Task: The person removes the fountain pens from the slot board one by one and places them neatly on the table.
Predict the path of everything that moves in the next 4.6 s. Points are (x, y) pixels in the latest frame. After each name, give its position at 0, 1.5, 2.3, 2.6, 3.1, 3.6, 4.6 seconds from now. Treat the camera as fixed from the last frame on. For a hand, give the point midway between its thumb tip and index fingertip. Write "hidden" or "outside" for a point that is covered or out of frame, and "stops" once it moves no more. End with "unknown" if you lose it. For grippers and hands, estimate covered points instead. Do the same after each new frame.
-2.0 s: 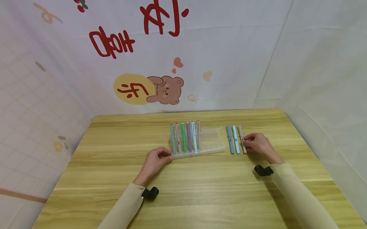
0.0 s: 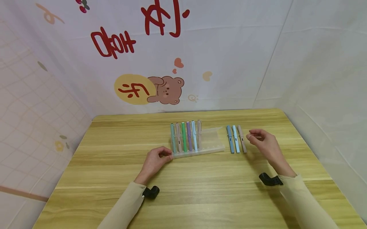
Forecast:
right hand: (250, 134) (212, 139) (204, 139) (201, 139) (200, 140) (200, 140) (199, 136)

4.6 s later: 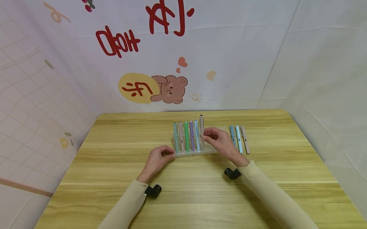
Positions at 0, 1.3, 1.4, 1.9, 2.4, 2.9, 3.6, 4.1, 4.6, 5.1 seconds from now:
pale pink fountain pen: (202, 131) (220, 129) (222, 129) (232, 130) (242, 130) (250, 131) (256, 132) (258, 134) (256, 135) (254, 137)
right hand: (202, 136) (222, 136) (223, 136) (233, 136) (243, 135) (251, 136) (258, 136) (259, 137) (258, 138) (256, 139)

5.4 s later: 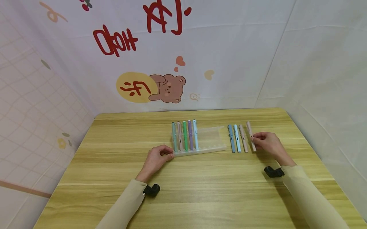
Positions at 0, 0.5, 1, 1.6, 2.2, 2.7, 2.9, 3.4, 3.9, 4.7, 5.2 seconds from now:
right hand: (253, 138) (252, 140) (251, 141) (251, 141) (255, 136) (256, 132) (252, 131) (238, 132) (223, 138) (205, 140) (200, 139)

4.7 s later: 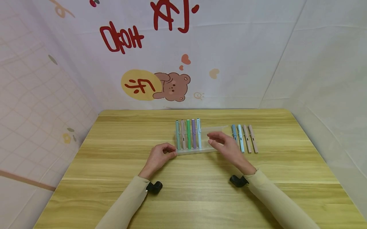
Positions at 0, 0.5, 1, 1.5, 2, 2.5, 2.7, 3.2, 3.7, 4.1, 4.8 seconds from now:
light blue fountain pen: (200, 134) (200, 134) (200, 134) (199, 134) (199, 134) (200, 132) (200, 131) (204, 129) (206, 129) (211, 129) (223, 129)
right hand: (209, 139) (204, 138) (200, 139) (200, 139) (200, 140) (200, 137) (200, 136) (204, 134) (207, 135) (211, 135) (224, 136)

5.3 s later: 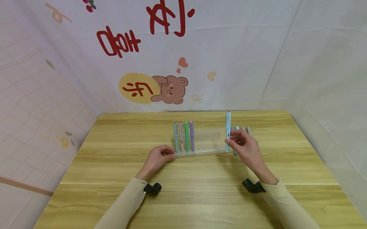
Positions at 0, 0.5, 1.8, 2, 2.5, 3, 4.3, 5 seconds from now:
light blue fountain pen: (228, 132) (239, 131) (257, 134) (260, 134) (259, 138) (258, 138) (260, 140) (259, 142)
right hand: (229, 138) (238, 137) (259, 139) (261, 140) (262, 140) (261, 140) (259, 143) (259, 144)

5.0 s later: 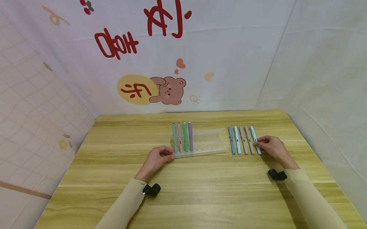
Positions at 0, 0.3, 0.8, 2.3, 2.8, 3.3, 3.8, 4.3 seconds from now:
right hand: (257, 143) (258, 143) (260, 142) (239, 136) (222, 138) (208, 140) (198, 141) (193, 140)

